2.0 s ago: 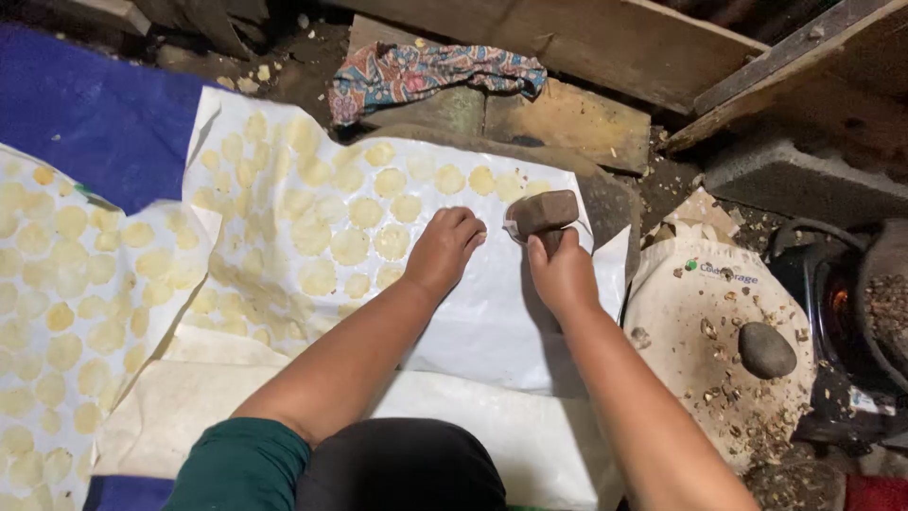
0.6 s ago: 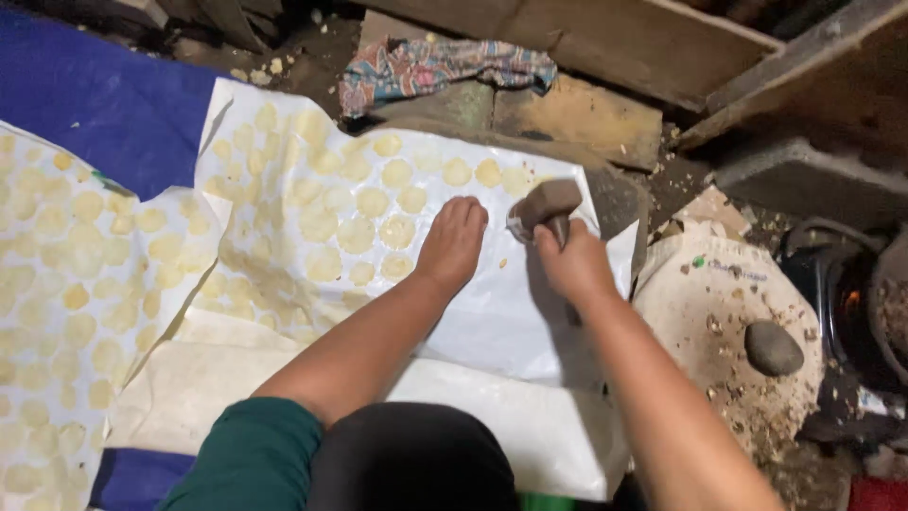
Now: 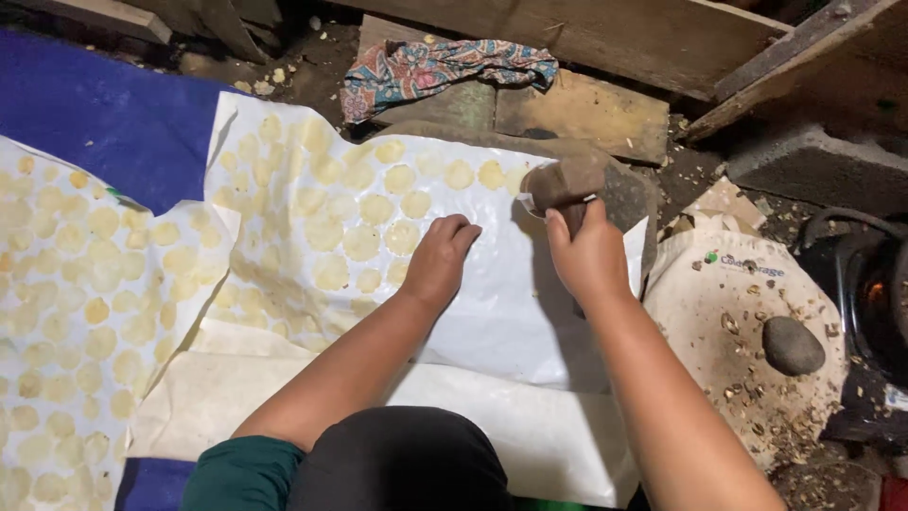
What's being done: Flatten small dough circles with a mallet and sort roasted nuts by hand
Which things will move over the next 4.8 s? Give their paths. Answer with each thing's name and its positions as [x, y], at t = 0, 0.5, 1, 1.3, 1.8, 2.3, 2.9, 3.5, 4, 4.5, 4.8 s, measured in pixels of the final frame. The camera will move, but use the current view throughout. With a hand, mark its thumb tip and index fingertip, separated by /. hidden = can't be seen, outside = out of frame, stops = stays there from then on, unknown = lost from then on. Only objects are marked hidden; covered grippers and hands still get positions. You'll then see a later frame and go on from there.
square-headed mallet with a brown handle: [566, 197] [554, 218] [530, 205] [549, 171] [685, 193] [630, 216] [526, 204] [520, 189] [563, 187] [595, 251] [615, 258]
white plastic sheet with yellow discs: [420, 241] [420, 241] [420, 241] [422, 237] [399, 224] [426, 230] [430, 220] stops
left hand: [470, 241]/[478, 232] [477, 230]/[489, 223] [465, 217]/[458, 179] [444, 242]/[403, 200] [571, 323]/[603, 297] [510, 242]/[518, 232] [459, 206]/[460, 167] [423, 238]/[380, 196] [430, 232]/[389, 186] [456, 216]/[417, 171] [487, 419]/[518, 408]
right hand: [554, 218]/[584, 219] [542, 238]/[570, 238] [519, 228]/[547, 226] [533, 194]/[562, 189] [648, 211]/[671, 232] [593, 227]/[620, 237] [517, 233]/[548, 219] [507, 201]/[534, 202] [546, 202]/[568, 209] [574, 279]/[605, 253] [750, 424]/[749, 388]

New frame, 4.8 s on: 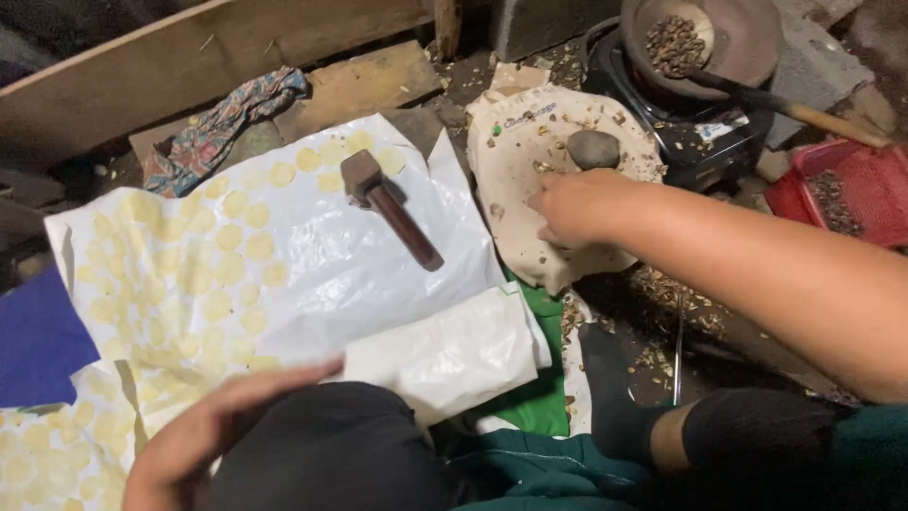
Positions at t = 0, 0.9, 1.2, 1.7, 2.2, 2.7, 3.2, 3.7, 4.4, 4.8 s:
long ladle with a wooden handle: [766, 101] [766, 101] [766, 101] [726, 91] [736, 104] [753, 92] [727, 91] [722, 94] [758, 104] [758, 104]
left hand: [216, 368]/[315, 344] [539, 239]/[511, 190] [581, 281]/[589, 239] [556, 216]/[545, 214] [558, 220]/[547, 217] [542, 192]/[539, 170] [549, 192]/[548, 163] [589, 268]/[603, 259] [570, 225]/[584, 210] [562, 209]/[575, 202]
right hand: [543, 231]/[538, 204] [618, 233]/[614, 224] [689, 208]/[676, 208] [756, 120]/[758, 123] [797, 131]/[788, 123] [818, 128]/[806, 115] [799, 122]/[773, 112] [789, 121]/[788, 117] [639, 49]/[654, 37] [649, 42]/[652, 52]

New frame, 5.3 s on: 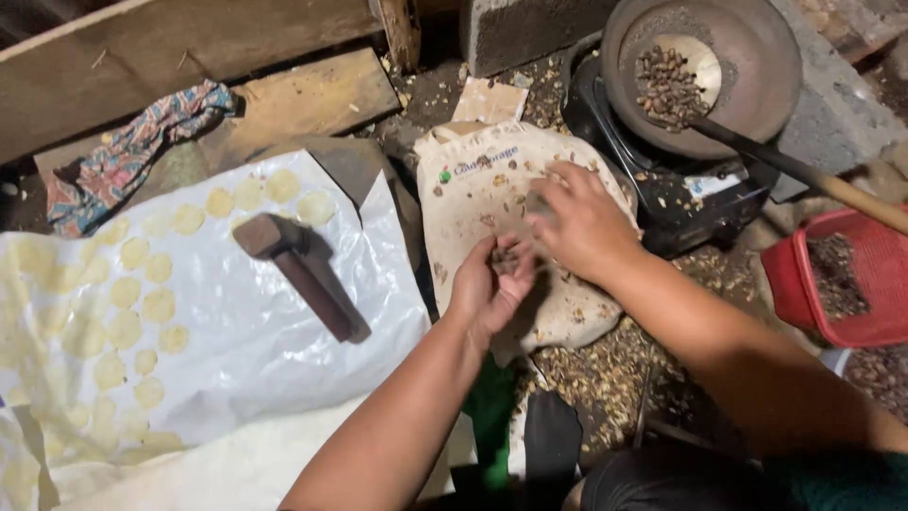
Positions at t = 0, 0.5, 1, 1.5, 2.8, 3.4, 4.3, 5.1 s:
round grey stone: [543, 207] [523, 237] [583, 251] [549, 240] [533, 244] [521, 237] [510, 231] [509, 223]
handful of roasted nuts: [505, 260] [493, 310] [519, 261] [496, 249] [507, 261] [499, 265] stops
left hand: [494, 237]/[512, 236] [486, 265]/[497, 254] [526, 253]/[529, 248] [504, 250]/[500, 231] [508, 246]/[498, 239] [482, 247]/[482, 238] [485, 240]/[481, 235] [480, 247]/[482, 238]
right hand: [534, 224]/[531, 183] [507, 229]/[501, 222] [567, 267]/[582, 235] [541, 251]/[547, 216] [532, 255]/[528, 221] [510, 249]/[511, 223] [507, 251]/[503, 217] [504, 236]/[503, 206]

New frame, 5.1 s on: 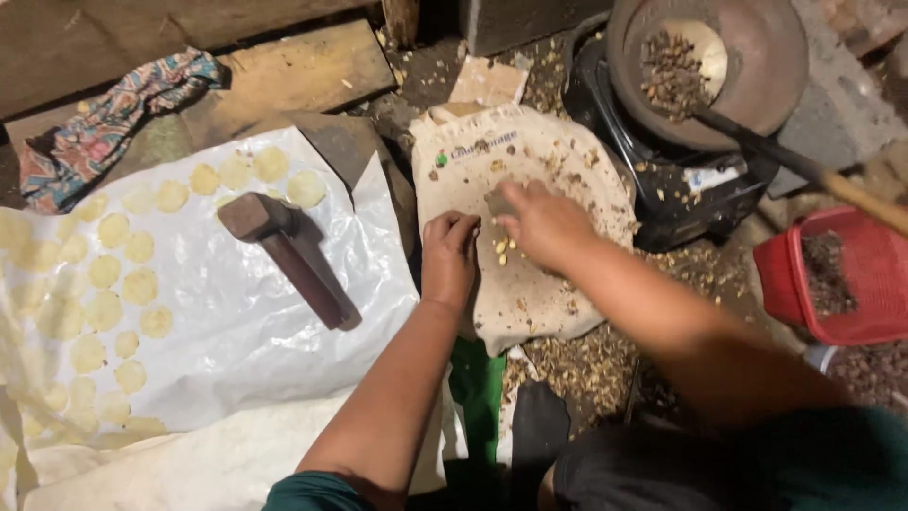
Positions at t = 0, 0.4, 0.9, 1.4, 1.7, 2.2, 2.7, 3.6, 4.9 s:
round grey stone: [508, 204] [506, 206] [505, 197] [573, 192] [548, 198] [552, 208] [586, 198] stops
handful of roasted nuts: [504, 248] [504, 248] [504, 248] [504, 248] [504, 248] [504, 248] [504, 248] [535, 248] [515, 324]
left hand: [476, 229]/[479, 219] [491, 228]/[480, 210] [468, 240]/[478, 229] [519, 215]/[513, 183] [503, 253]/[463, 204] [461, 269]/[471, 219] [493, 246]/[490, 242] [483, 238]/[489, 231] [517, 251]/[531, 259]
right hand: [501, 218]/[501, 187] [504, 221]/[501, 185] [499, 207]/[495, 179] [562, 203]/[581, 172] [547, 216]/[545, 173] [539, 221]/[544, 194] [538, 224]/[530, 212] [556, 237]/[554, 230] [524, 294]/[510, 287]

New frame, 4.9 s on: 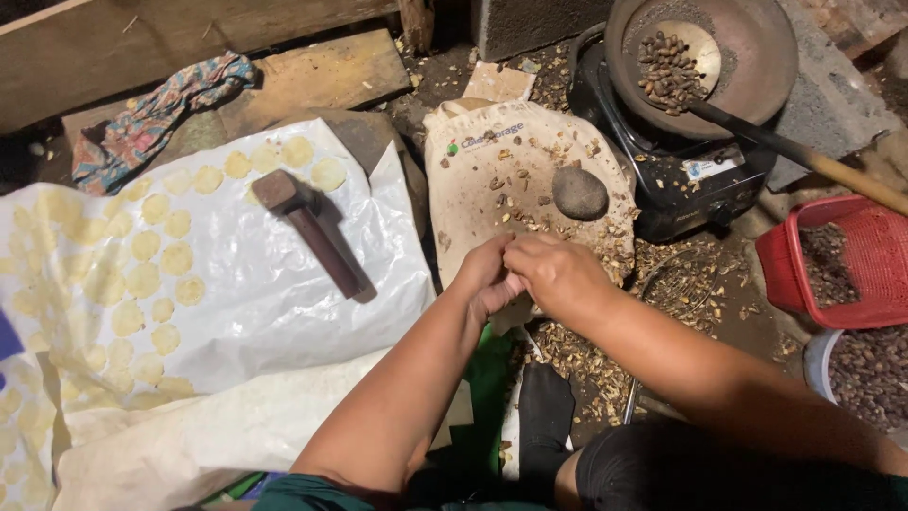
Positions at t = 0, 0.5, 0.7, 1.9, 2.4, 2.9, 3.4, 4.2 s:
square-headed mallet with a brown handle: [308, 227] [308, 227] [308, 227] [242, 210] [230, 237] [219, 221] [231, 230] [213, 225]
handful of roasted nuts: [504, 273] [203, 272] [60, 326] hidden hidden hidden hidden hidden
left hand: [514, 233]/[528, 241] [246, 212]/[270, 203] [98, 250]/[148, 235] [250, 235]/[252, 230] [246, 245]/[239, 241] [261, 247]/[252, 245] [233, 255]/[225, 256] [238, 252]/[232, 250]
right hand: [517, 265]/[505, 258] [550, 229]/[552, 227] [471, 234]/[464, 233] [293, 219]/[326, 204] [283, 246]/[309, 222] [265, 228]/[301, 212] [277, 240]/[312, 216] [261, 231]/[296, 216]

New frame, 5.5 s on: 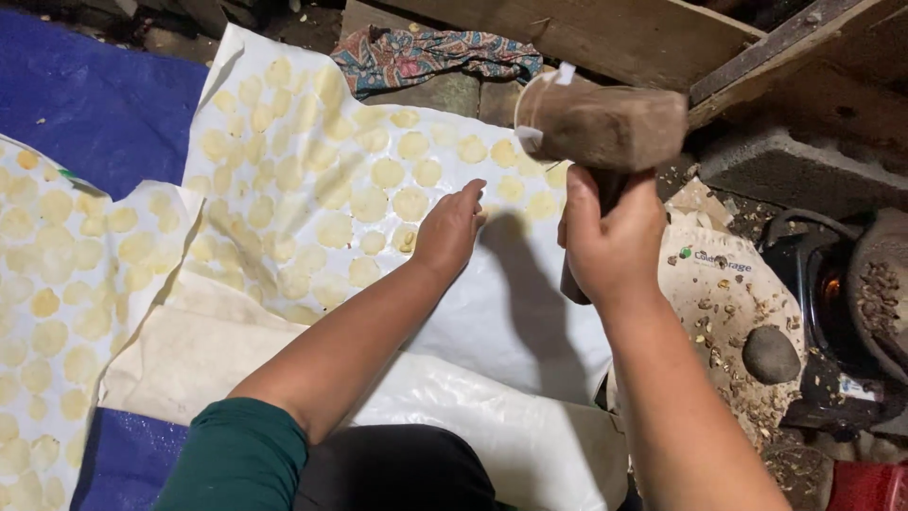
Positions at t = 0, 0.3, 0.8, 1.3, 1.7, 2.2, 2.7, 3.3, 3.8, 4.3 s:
square-headed mallet with a brown handle: [602, 159] [502, 217] [504, 196] [561, 161] [500, 180] [490, 170] [530, 165] [497, 177] [505, 150] [502, 189]
left hand: [479, 221]/[481, 185] [435, 237]/[429, 212] [426, 239]/[427, 232] [473, 193]/[476, 161] [429, 212]/[421, 187] [398, 257]/[397, 243] [456, 201]/[460, 195] [388, 229]/[351, 192] stops
right hand: [572, 175]/[591, 192] [496, 237]/[525, 227] [495, 209]/[521, 210] [547, 173]/[556, 177] [490, 196]/[519, 193] [481, 182]/[511, 176] [508, 181]/[535, 193] [483, 190]/[509, 188] [491, 166]/[520, 164] [494, 206]/[525, 199]

